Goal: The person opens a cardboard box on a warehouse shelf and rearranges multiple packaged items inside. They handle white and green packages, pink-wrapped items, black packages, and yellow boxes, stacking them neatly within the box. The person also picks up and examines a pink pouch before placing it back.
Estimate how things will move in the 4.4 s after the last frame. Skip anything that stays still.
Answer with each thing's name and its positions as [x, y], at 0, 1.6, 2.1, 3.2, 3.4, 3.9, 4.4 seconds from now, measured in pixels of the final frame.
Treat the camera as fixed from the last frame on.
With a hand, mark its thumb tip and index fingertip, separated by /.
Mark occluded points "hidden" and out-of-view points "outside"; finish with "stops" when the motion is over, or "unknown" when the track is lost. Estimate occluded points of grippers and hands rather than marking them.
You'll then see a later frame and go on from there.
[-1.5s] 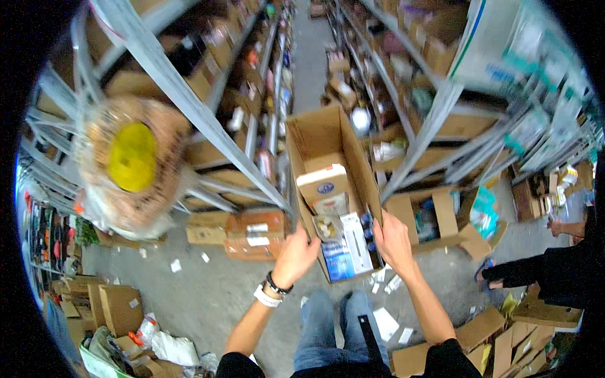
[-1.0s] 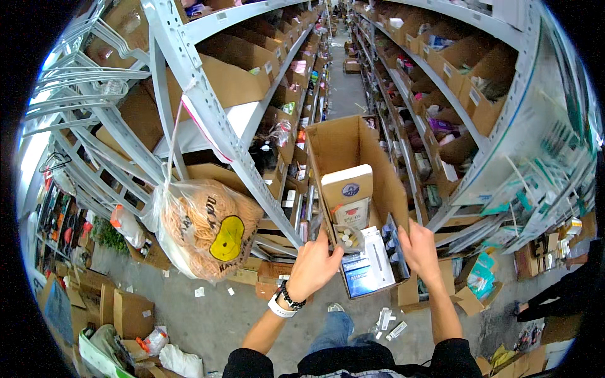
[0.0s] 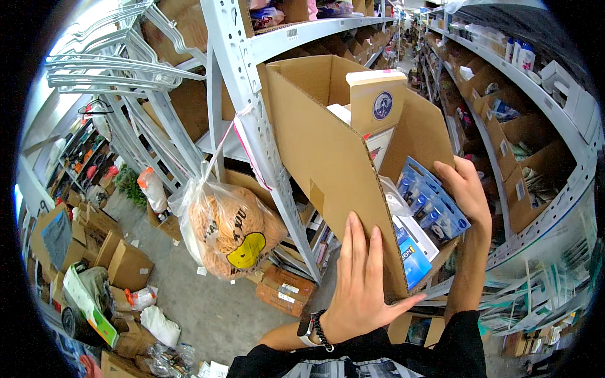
cardboard bin of assorted goods: [364, 175] [301, 118] [262, 108] stops
left hand: [420, 294]/[375, 226] [344, 164]/[306, 137] [288, 157]/[272, 143] [307, 145]/[307, 127] [322, 122]/[322, 105] [328, 124]/[330, 108] [329, 124]/[330, 108]
right hand: [439, 165]/[434, 169] [311, 85]/[315, 86] [326, 129]/[320, 115] [338, 99]/[331, 87] [334, 101]/[330, 92] [350, 68]/[331, 61] [339, 78]/[327, 74]

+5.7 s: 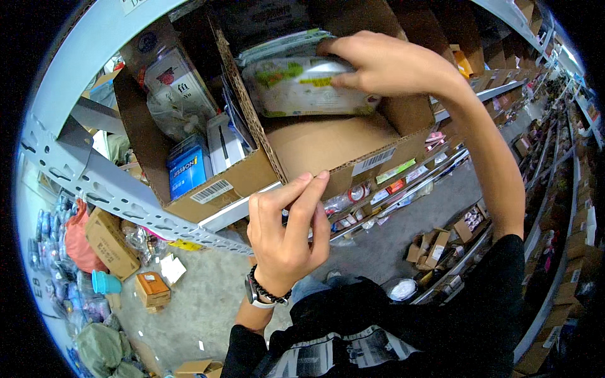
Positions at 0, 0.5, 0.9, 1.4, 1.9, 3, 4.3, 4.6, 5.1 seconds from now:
cardboard bin of ABC packs: [317, 99] [315, 84] [319, 93] [321, 101] [320, 93] [323, 100] [320, 94] [320, 86] [311, 91]
white and green ABC pack: [310, 90] [319, 113] [314, 81] [326, 120] [355, 135] stops
white and green ABC pack: hidden hidden hidden hidden [290, 70] [292, 80] [314, 103] [335, 104] [332, 106]
left hand: [310, 205]/[321, 175] [311, 205]/[322, 177] [306, 208]/[321, 178] [306, 208]/[320, 177] [309, 212]/[319, 183] [308, 210]/[321, 185] [310, 209]/[325, 185] stops
right hand: [340, 82]/[327, 50] [348, 98]/[306, 97] [322, 73]/[319, 36] [342, 111]/[320, 90] [324, 59]/[311, 35] [316, 56]/[293, 44] [332, 104]/[321, 78] [336, 99]/[332, 91] [286, 117]/[284, 121]

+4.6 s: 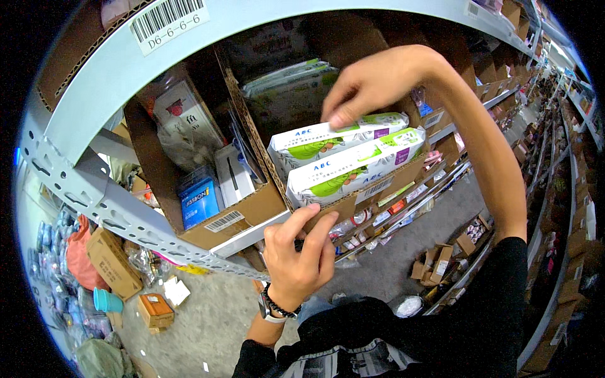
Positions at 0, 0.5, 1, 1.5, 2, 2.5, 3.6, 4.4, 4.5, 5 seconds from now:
white and green ABC pack: [291, 93] [291, 93] [291, 101] [300, 131] [310, 112] [331, 128] stops
white and green ABC pack: hidden hidden hidden [279, 86] [279, 86] [279, 86] [301, 100] [314, 112] [311, 111] [311, 102]
right hand: [337, 134]/[332, 124] [292, 153]/[289, 154] [307, 97]/[295, 78] [322, 136]/[315, 107] [311, 104]/[308, 88] [311, 116]/[311, 113] [299, 100]/[295, 88] [297, 126]/[303, 118] [294, 120]/[298, 112] [297, 93]/[297, 85]

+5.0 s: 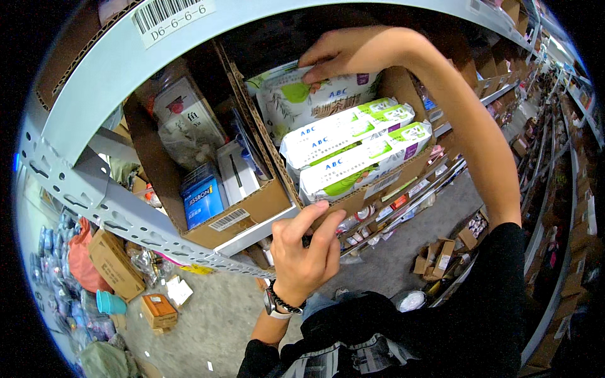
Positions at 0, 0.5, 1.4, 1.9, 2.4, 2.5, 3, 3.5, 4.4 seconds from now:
white and green ABC pack: [317, 96] [318, 108] [310, 109] [309, 111] [309, 111] [309, 111] [326, 103] stops
white and green ABC pack: [269, 77] [269, 77] [269, 77] [269, 77] [269, 77] [269, 77] [286, 78] [283, 82] [306, 83]
right hand: [303, 87]/[302, 79] [278, 109]/[280, 94] [346, 136]/[307, 106] [336, 138]/[323, 110] [315, 129]/[307, 97] [317, 131]/[307, 100] [298, 68]/[300, 57] [298, 88]/[296, 76] [303, 95]/[293, 85]

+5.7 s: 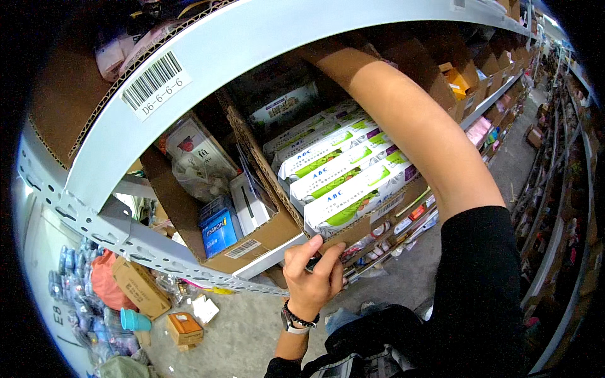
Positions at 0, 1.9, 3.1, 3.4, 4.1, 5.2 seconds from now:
cardboard bin of ABC packs: [323, 159] [324, 157] [328, 156] [328, 151] [320, 180] [326, 149]
pair of white and green ABC packs: hidden hidden hidden [299, 76] [336, 133] [388, 269]
left hand: [332, 254]/[342, 244] [330, 253]/[324, 249] [334, 253]/[331, 244] [331, 251]/[329, 242] [331, 245]/[332, 229] [355, 285]/[361, 257]

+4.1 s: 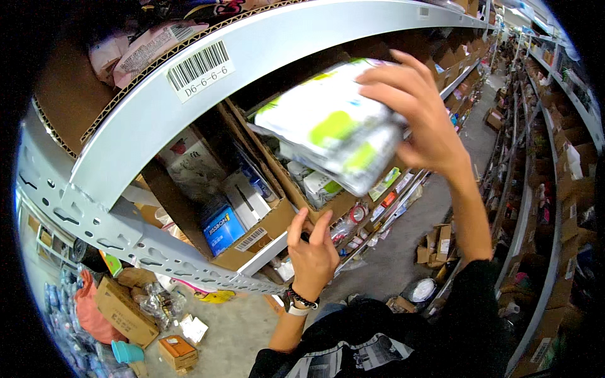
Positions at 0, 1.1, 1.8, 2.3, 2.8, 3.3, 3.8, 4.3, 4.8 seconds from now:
cardboard bin of ABC packs: [307, 170] [311, 142] stops
pair of white and green ABC packs: [331, 123] [380, 238] [380, 247] [381, 241] [338, 123] [324, 92] [305, 93] [300, 97] [294, 100]
left hand: [324, 229]/[325, 212] [355, 257]/[355, 232] [353, 267]/[353, 237] [362, 299]/[329, 217] [307, 178]/[235, 126] [291, 143]/[259, 87] [289, 118]/[258, 96] [291, 141]/[275, 108] [282, 139]/[271, 115]
right hand: [388, 120]/[370, 86] [419, 248]/[422, 220] [420, 251]/[447, 200] [420, 259]/[456, 174] [397, 93]/[381, 61] [362, 60]/[345, 50] [335, 66]/[335, 64] [339, 98]/[339, 78] [339, 107]/[330, 84]

